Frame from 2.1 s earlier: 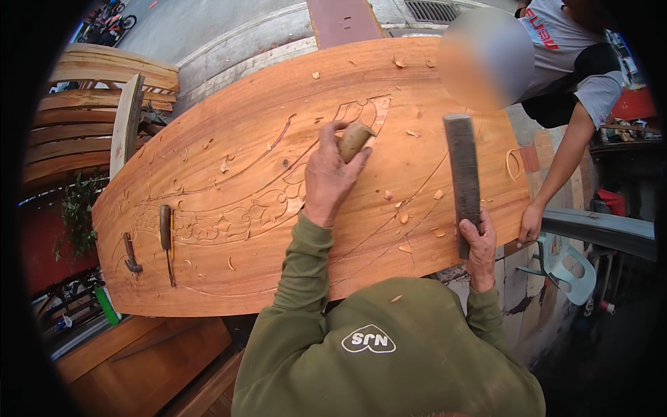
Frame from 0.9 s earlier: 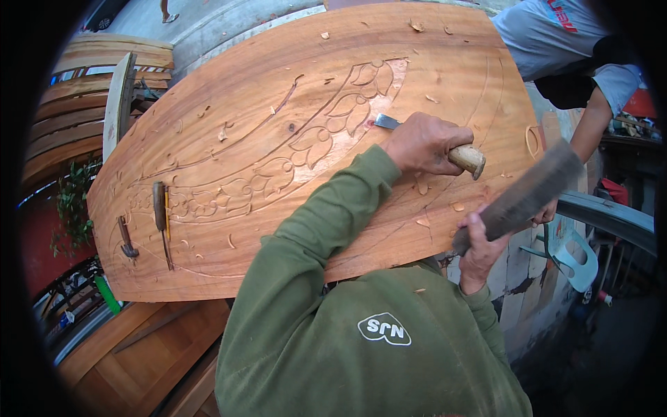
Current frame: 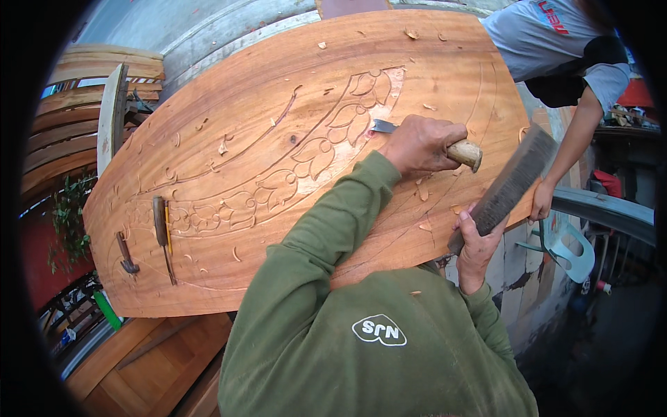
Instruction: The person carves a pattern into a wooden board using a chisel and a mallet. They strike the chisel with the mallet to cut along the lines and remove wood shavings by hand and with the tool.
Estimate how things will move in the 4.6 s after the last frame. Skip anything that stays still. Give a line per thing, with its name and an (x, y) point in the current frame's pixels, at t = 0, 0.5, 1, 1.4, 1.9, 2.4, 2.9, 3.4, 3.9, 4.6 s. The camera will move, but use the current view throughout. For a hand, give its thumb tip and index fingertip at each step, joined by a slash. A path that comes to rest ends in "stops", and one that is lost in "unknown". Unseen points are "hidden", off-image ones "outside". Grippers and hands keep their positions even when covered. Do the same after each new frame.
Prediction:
wooden-handled flat chisel: (427, 142) (423, 135) (426, 150) (423, 149) (424, 150) (430, 125) (432, 122) (428, 114) (392, 147) (352, 156)
dark wooden block mallet: (505, 189) (485, 169) (530, 202) (514, 203) (524, 204) (540, 175) (498, 149) (510, 146) (496, 173) (497, 176)
left hand: (460, 163)/(454, 144) (457, 150)/(451, 134) (461, 171)/(452, 153) (454, 173)/(449, 154) (459, 168)/(449, 150) (464, 139)/(456, 123) (469, 133)/(459, 117) (464, 121)/(451, 107) (421, 132)/(421, 125) (374, 150)/(368, 133)
right hand: (458, 213)/(482, 195) (450, 207)/(476, 184) (481, 224)/(503, 207) (462, 220)/(489, 200) (480, 227)/(502, 209) (499, 192)/(511, 179) (483, 180)/(501, 155) (476, 179)/(503, 146) (474, 202)/(492, 175) (473, 207)/(480, 188)

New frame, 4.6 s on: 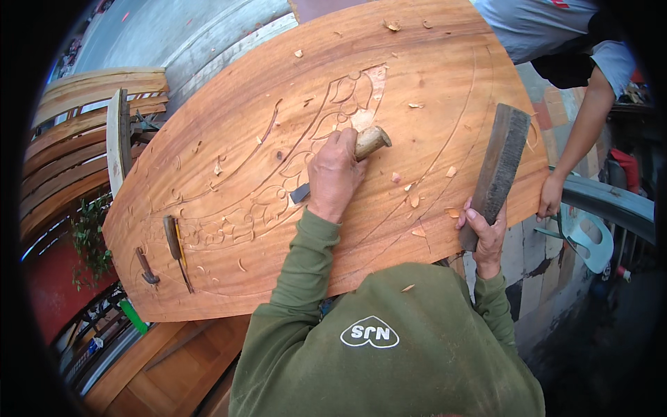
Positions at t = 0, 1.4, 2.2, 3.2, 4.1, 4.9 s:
wooden-handled flat chisel: (341, 165) (410, 175) (409, 174) (403, 176) (412, 168) (414, 174)
dark wooden block mallet: (497, 175) (510, 200) (512, 255) (482, 246) (521, 256) (526, 246)
left hand: (363, 157)/(354, 140) (442, 201)/(441, 177) (442, 200)/(435, 180) (430, 206)/(426, 185) (444, 199)/(437, 176) (444, 202)/(438, 181)
right hand: (471, 211)/(480, 188) (476, 228)/(486, 212) (455, 252)/(482, 236) (421, 256)/(472, 237) (459, 260)/(495, 241) (476, 256)/(501, 240)

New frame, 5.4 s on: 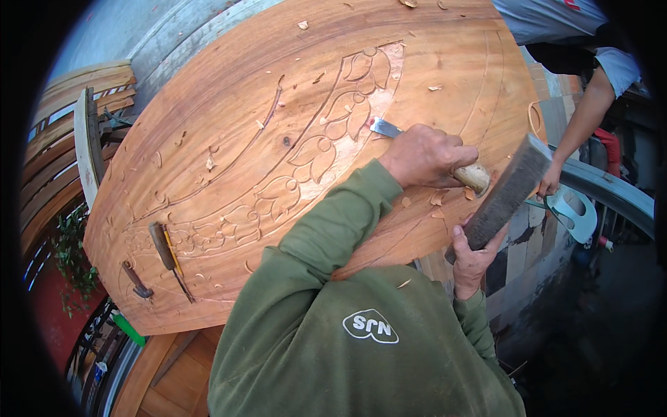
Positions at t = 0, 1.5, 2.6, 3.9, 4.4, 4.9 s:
wooden-handled flat chisel: (430, 152) (431, 161) (422, 161) (399, 191) (314, 126) (315, 80)
dark wooden block mallet: (503, 198) (507, 190) (514, 219) (492, 177) (514, 118) outside
left hand: (462, 181)/(458, 161) (466, 171)/(460, 159) (456, 189)/(446, 169) (448, 195)/(426, 148) (279, 87)/(272, 86) (281, 35)/(280, 45)
right hand: (465, 229)/(492, 210) (461, 221)/(499, 193) (449, 235)/(490, 209) (460, 223)/(481, 186) (489, 171)/(496, 147) (454, 2)/outside

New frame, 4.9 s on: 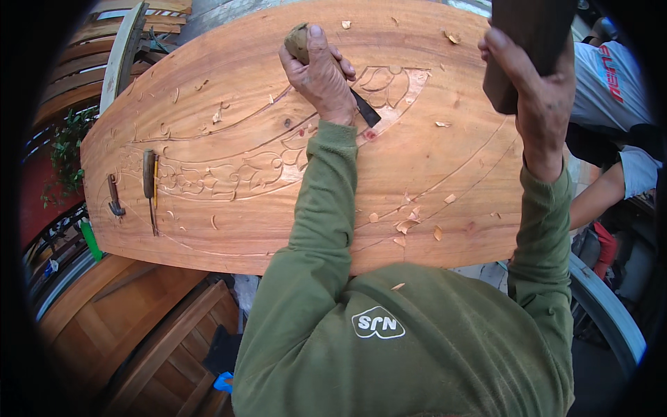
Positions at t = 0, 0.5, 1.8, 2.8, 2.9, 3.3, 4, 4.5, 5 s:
wooden-handled flat chisel: (331, 77) (345, 71) (339, 101) (325, 86) (324, 86) (324, 93) (322, 90) (327, 89) (310, 98)
dark wooden block mallet: (526, 36) hidden (333, 15) (370, 6) (373, 5) (311, 25) (310, 23) (309, 22) (365, 9)
left hand: (315, 28)/(314, 36) (342, 24)/(333, 32) (322, 44)/(326, 44) (324, 40)/(319, 48) (323, 41)/(319, 50) (323, 46)/(318, 54) (313, 41)/(312, 49) (322, 43)/(320, 52) (297, 48)/(305, 48)
right hand: (477, 45)/(499, 5) (408, 5)/outside (416, 31)/outside outside (382, 8)/outside (383, 27)/outside (368, 1)/outside (389, 18)/outside (381, 25)/outside

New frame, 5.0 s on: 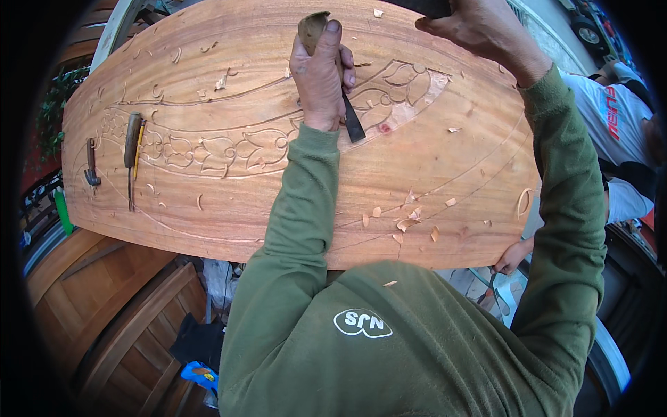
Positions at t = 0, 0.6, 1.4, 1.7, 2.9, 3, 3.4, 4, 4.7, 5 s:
wooden-handled flat chisel: (335, 79) (347, 77) (335, 82) (338, 86) (303, 180) (300, 176) (319, 172) (306, 147) (327, 110) (335, 104)
dark wooden block mallet: (419, 5) (421, 4) (365, 3) (344, 4) (516, 172) (513, 168) (516, 169) (517, 157) (227, 31) (234, 101)
left hand: (335, 24)/(339, 27) (362, 34)/(352, 36) (340, 32)/(333, 37) (351, 38)/(342, 46) (333, 162)/(315, 141) (331, 159)/(310, 138) (344, 166)/(312, 142) (321, 139)/(289, 124) (344, 102)/(323, 94) (352, 97)/(329, 91)
right hand: (429, 25)/outside (446, 20)/outside (413, 10)/outside (422, 27)/outside (464, 188)/(482, 179) (464, 186)/(482, 179) (467, 185)/(483, 182) (474, 185)/(501, 169) (375, 89)/outside (327, 45)/(251, 53)

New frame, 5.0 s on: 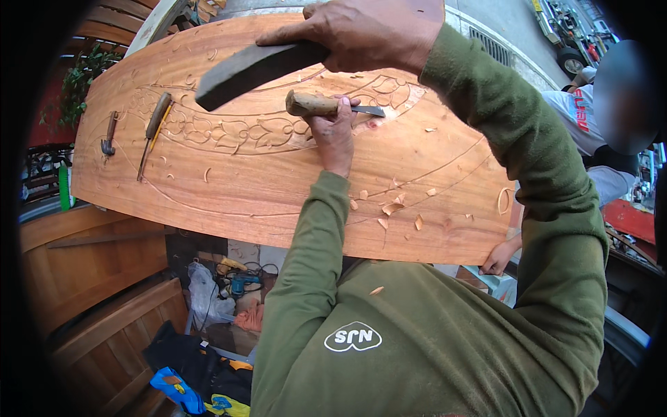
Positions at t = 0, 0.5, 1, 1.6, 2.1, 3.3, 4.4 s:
wooden-handled flat chisel: (332, 106) (337, 112) (343, 118) (346, 119) (344, 126) (341, 110) (400, 95)
dark wooden block mallet: (266, 69) (289, 100) (256, 104) (303, 107) (280, 136) (414, 45) (490, 161)
left hand: (346, 100)/(328, 96) (352, 105)/(331, 100) (359, 111)/(327, 105) (362, 109)/(332, 107) (361, 116)/(329, 116) (353, 101)/(332, 95) (414, 76)/(406, 75)
right hand: (330, 40)/(283, 42) (324, 61)/(287, 67) (313, 67)/(260, 65) (344, 64)/(288, 69) (326, 89)/(293, 97) (440, 85)/(438, 28) (464, 182)/(477, 171)

